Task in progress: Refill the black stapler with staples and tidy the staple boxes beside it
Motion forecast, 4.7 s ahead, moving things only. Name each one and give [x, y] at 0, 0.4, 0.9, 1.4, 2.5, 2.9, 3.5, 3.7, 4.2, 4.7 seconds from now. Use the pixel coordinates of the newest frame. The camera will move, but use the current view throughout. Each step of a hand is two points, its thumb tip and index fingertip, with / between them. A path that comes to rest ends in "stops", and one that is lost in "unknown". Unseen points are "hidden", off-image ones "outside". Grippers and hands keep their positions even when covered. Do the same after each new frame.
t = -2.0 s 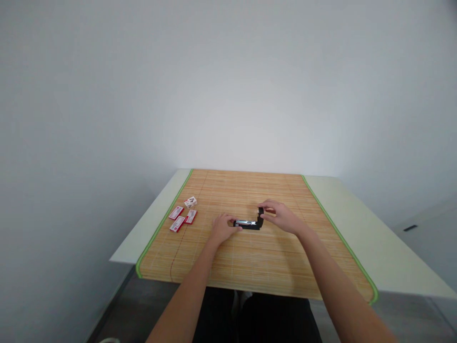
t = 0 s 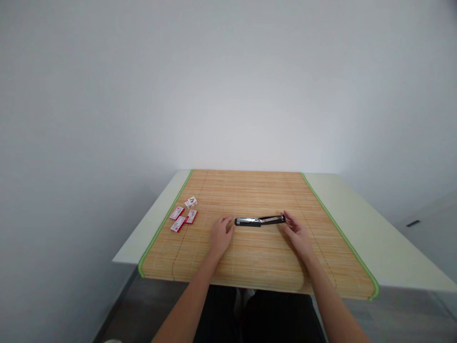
red and white staple box: [191, 216] [192, 217] [249, 245] [255, 245] [251, 245] [252, 245] [255, 245] [256, 244] [240, 244] [239, 243]
left hand: [233, 226]/[235, 218] [194, 218]/[189, 214] [248, 253]/[252, 242] [247, 253]/[246, 241] [245, 253]/[244, 242] [246, 253]/[245, 242] [238, 251]/[238, 241] stops
right hand: [284, 226]/[286, 213] [290, 225]/[296, 211] [268, 245]/[267, 233] [262, 252]/[259, 242] [266, 252]/[259, 245] [265, 250]/[262, 237] [269, 251]/[264, 240] [268, 250]/[264, 236] [244, 245]/[246, 245] [245, 243]/[247, 245]

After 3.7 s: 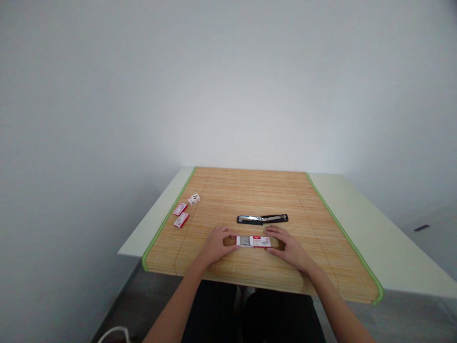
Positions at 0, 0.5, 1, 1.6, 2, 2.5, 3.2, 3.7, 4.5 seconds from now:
red and white staple box: [257, 241] [241, 241] [240, 240] [240, 240] [245, 241] [262, 240] stops
strip of metal staples: hidden hidden hidden [244, 239] [247, 234] [249, 217] [250, 217] hidden hidden
left hand: [239, 247]/[238, 238] [239, 248]/[239, 237] [239, 247]/[238, 238] [239, 247]/[238, 238] [239, 247]/[239, 237] [247, 248]/[246, 237] [248, 249]/[245, 237] [241, 231]/[239, 224] [241, 230]/[241, 224]
right hand: [269, 247]/[265, 233] [245, 242]/[247, 242] [246, 240]/[248, 242] [246, 243]/[245, 242] [249, 238]/[249, 236] [250, 220]/[248, 216] [249, 219]/[248, 216] [250, 225]/[249, 222] [280, 222]/[279, 206]

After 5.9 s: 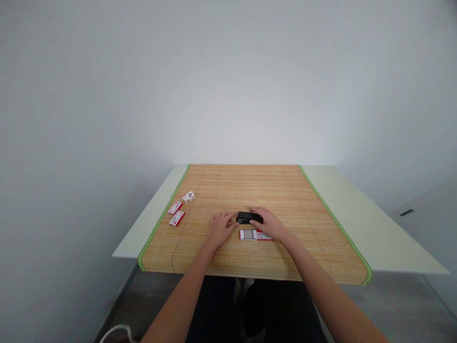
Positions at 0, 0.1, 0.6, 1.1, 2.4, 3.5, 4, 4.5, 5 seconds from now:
black stapler: [249, 218] [249, 219] [249, 219] [249, 219] [263, 222] [257, 231] stops
red and white staple box: [257, 234] [257, 234] [258, 235] [252, 236] [241, 234] [248, 236] stops
red and white staple box: [176, 218] [176, 218] [176, 218] [176, 218] [176, 218] [176, 218] [176, 218] [190, 222] [212, 224]
left hand: [238, 224]/[237, 215] [235, 225]/[234, 215] [244, 241]/[242, 232] [247, 243]/[245, 233] [243, 247]/[237, 225] [252, 250]/[247, 229] [229, 233]/[221, 215] [188, 223]/[192, 215] [215, 230]/[211, 215]
right hand: [253, 222]/[249, 209] [260, 223]/[258, 208] [267, 241]/[264, 234] [257, 242]/[255, 236] [266, 233]/[266, 224] [259, 247]/[259, 235] [264, 251]/[266, 231] stops

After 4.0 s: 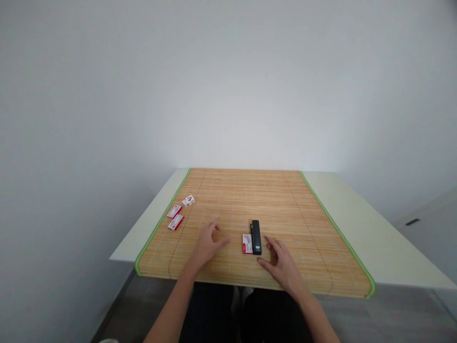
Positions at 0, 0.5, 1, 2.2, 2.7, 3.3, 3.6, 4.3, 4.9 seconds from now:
red and white staple box: [176, 222] [188, 226] [210, 228] [249, 242] [248, 243] [248, 243] [248, 243] hidden hidden
red and white staple box: [174, 211] [174, 211] [174, 211] [174, 211] [177, 209] [204, 226] [225, 229] [248, 241] [248, 241]
left hand: [227, 238]/[220, 219] [186, 227]/[191, 219] [213, 235]/[209, 219] [252, 257]/[250, 232] [189, 215]/[178, 207] [210, 235]/[207, 223] [228, 239]/[225, 223] [251, 253]/[249, 232] [254, 259]/[247, 231]
right hand: [262, 258]/[265, 237] [262, 259]/[263, 237] [263, 259]/[262, 237] [262, 255]/[261, 251] [263, 256]/[263, 235] stops

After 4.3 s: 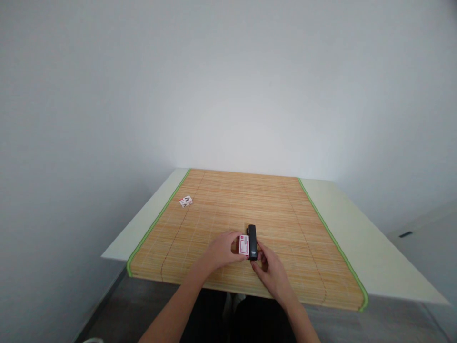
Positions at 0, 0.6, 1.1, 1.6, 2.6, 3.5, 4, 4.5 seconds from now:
small white printed staple box: [186, 201] [186, 201] [186, 201] [204, 210] [243, 229] stops
left hand: [247, 258]/[246, 236] [248, 264]/[244, 235] [191, 204]/[185, 198] unknown

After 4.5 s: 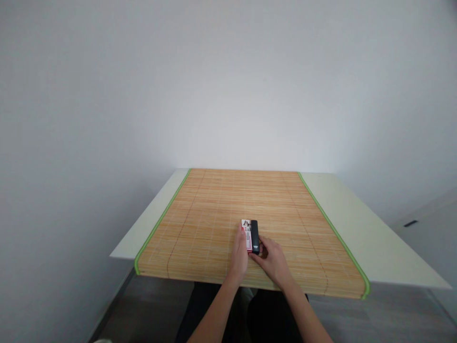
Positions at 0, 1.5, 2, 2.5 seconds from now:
black stapler: [255, 236] [304, 234] [309, 233] [308, 233]
red and white staple box: [248, 241] [299, 238] stops
small white printed staple box: [246, 225] [291, 222] stops
left hand: [244, 233]/[242, 224] [292, 225]/[288, 219] [294, 224]/[294, 218] [275, 238]/[277, 233]
right hand: [252, 254]/[255, 238] [301, 248]/[303, 226] [305, 247]/[308, 226] [311, 244]/[322, 228]

